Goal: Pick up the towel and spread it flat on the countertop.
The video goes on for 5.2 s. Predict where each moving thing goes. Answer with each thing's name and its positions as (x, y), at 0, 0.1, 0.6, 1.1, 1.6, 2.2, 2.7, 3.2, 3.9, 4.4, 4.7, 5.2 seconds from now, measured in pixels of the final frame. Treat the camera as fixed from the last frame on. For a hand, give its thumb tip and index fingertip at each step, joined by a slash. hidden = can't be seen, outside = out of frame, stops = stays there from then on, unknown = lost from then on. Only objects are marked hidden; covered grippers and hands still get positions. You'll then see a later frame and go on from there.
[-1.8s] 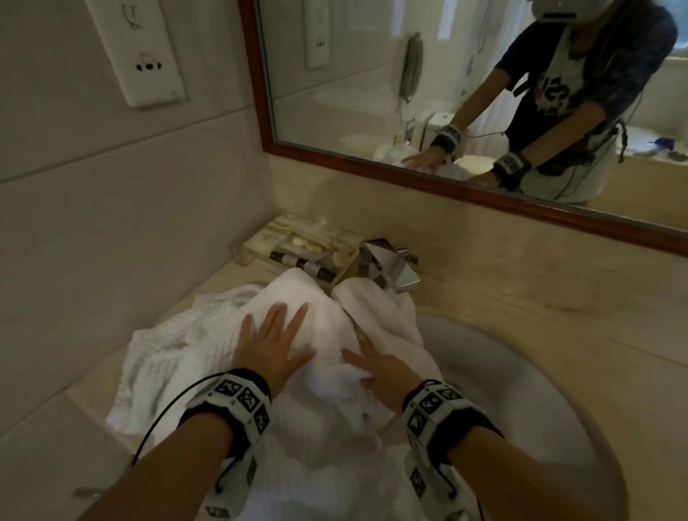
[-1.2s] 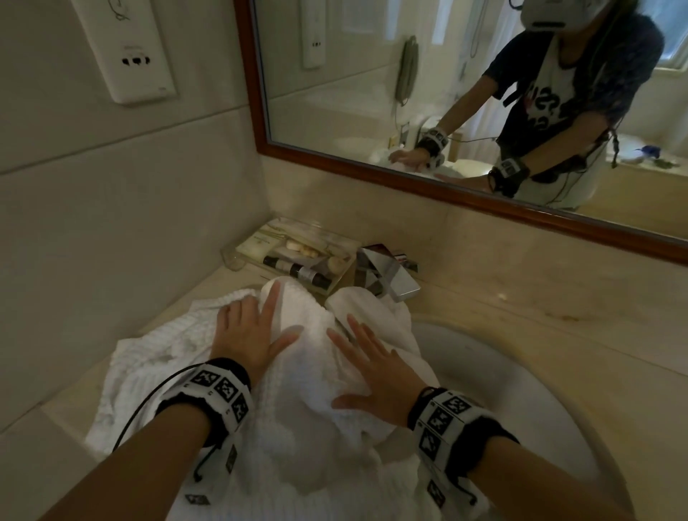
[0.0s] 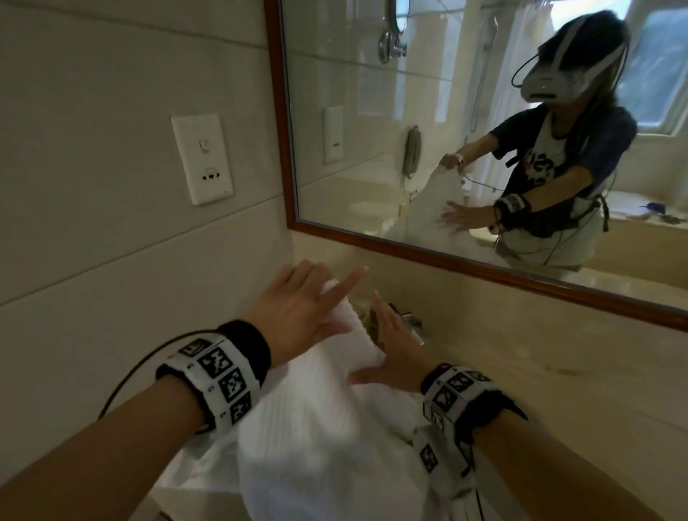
white textured towel: (317, 419) (338, 413) hidden outside outside hidden hidden outside outside outside outside outside
left hand: (348, 317)/(351, 263) (373, 292)/(370, 227) (450, 242)/(451, 135) (381, 327)/(392, 210) (424, 288)/(395, 296) outside unknown
right hand: (341, 378)/(374, 290) (335, 368)/(366, 276) (398, 255)/(380, 195) (439, 420)/(408, 333) (563, 379)/(548, 317) unknown

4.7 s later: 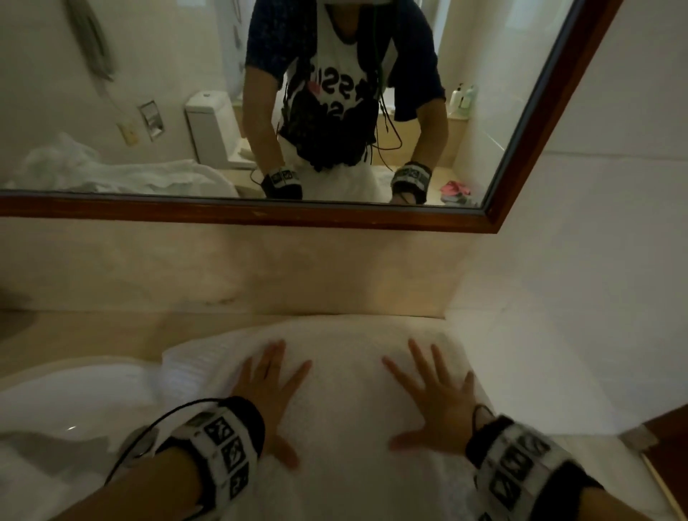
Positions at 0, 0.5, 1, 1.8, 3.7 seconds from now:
white textured towel: (339, 440) (338, 495) outside outside outside
left hand: (306, 468)/(313, 356) outside/(307, 404) outside outside outside
right hand: (385, 452)/(384, 361) (395, 507)/(383, 404) outside outside outside

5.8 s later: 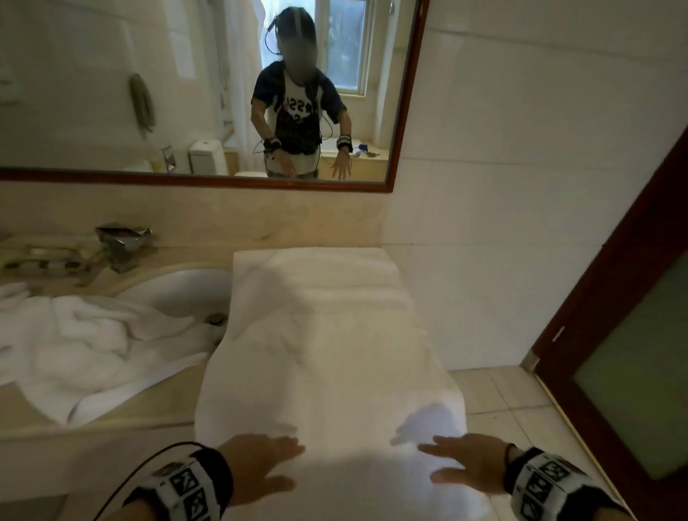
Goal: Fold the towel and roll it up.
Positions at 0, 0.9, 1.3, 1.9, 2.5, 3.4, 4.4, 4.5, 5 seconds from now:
white textured towel: (328, 381) (328, 381) (328, 381) (311, 292) (334, 263) (347, 276) (354, 288) (356, 289) (363, 302)
left hand: (308, 477)/(301, 447) (323, 276)/(319, 270) (272, 251)/(253, 240) (239, 253)/(225, 253) (322, 205)/(322, 208) (336, 250)/(321, 252) (343, 283)/(330, 270) (342, 288)/(327, 269) (335, 297)/(331, 274)
right hand: (434, 476)/(416, 452) (348, 290)/(346, 266) (337, 267)/(338, 247) (324, 282)/(320, 254) (336, 249)/(335, 243) (371, 241)/(376, 253) (357, 283)/(348, 282) (374, 281)/(360, 286) (404, 296)/(388, 280)

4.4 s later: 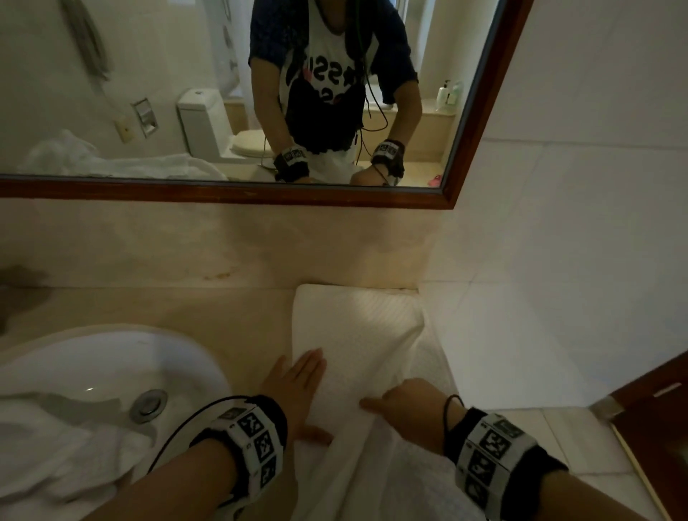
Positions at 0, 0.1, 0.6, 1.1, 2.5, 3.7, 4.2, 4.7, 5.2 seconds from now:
white textured towel: (365, 419) (370, 421) (372, 430) (376, 467) (372, 499) (379, 478) (370, 477) (364, 488) (366, 485)
left hand: (340, 440)/(326, 357) (339, 440)/(321, 353) (328, 430)/(325, 370) outside/(334, 478) outside outside outside outside outside
right hand: (373, 409)/(357, 393) (407, 408)/(379, 406) (467, 442)/(434, 397) outside outside outside outside outside outside

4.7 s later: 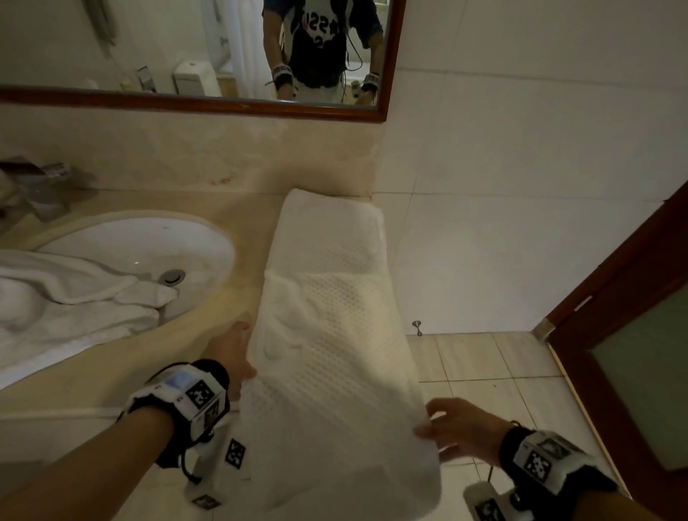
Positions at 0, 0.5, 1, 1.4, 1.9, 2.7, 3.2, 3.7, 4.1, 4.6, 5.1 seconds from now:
white textured towel: (335, 360) (338, 362) (336, 335) (336, 335) (341, 304) (344, 309) (341, 305) (336, 294) (331, 302) stops
left hand: (258, 366)/(245, 323) (290, 371)/(292, 334) (273, 337)/(282, 319) (293, 292)/(306, 268) (306, 228)/(311, 214) (317, 205)/(317, 200) (316, 200)/(310, 198) (283, 180)/(292, 179) (284, 196)/(283, 192) (283, 194)/(275, 195) (279, 187)/(286, 184)
right hand: (407, 438)/(411, 427) (406, 409)/(414, 415) (355, 347)/(352, 316) (356, 282)/(360, 257) (368, 208)/(381, 210) (365, 203)/(377, 212) (366, 201)/(372, 201) (361, 186)/(368, 181) (351, 201)/(358, 199) (365, 200)/(361, 204) (352, 205)/(348, 200)

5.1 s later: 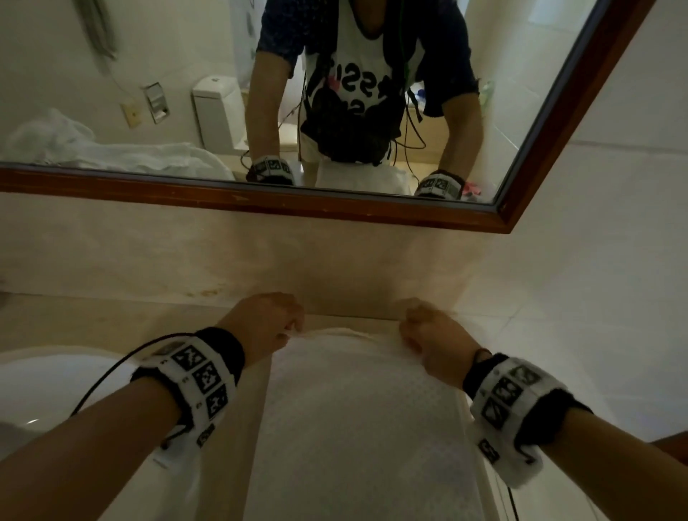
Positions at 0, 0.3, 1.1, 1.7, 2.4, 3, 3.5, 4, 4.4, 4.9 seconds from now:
white textured towel: (360, 419) (361, 428) (357, 436) (354, 433) (342, 448) (339, 461) (342, 461) (350, 458) (353, 468) (363, 488)
left hand: (295, 326)/(308, 315) (309, 359)/(318, 331) (321, 383)/(316, 375) (321, 384)/(327, 354) (320, 428)/(309, 373) (328, 451)/(328, 388) (335, 443)/(341, 385) (340, 442)/(333, 400) (319, 467)/(319, 404) (339, 506)/(338, 417)
right hand: (424, 366)/(419, 364) (406, 374)/(403, 358) (381, 420)/(358, 336) (381, 419)/(364, 341) (368, 435)/(348, 365) (369, 473)/(361, 412) (377, 452)/(363, 384) (364, 446)/(355, 387) (371, 491)/(355, 398) outside/(368, 432)

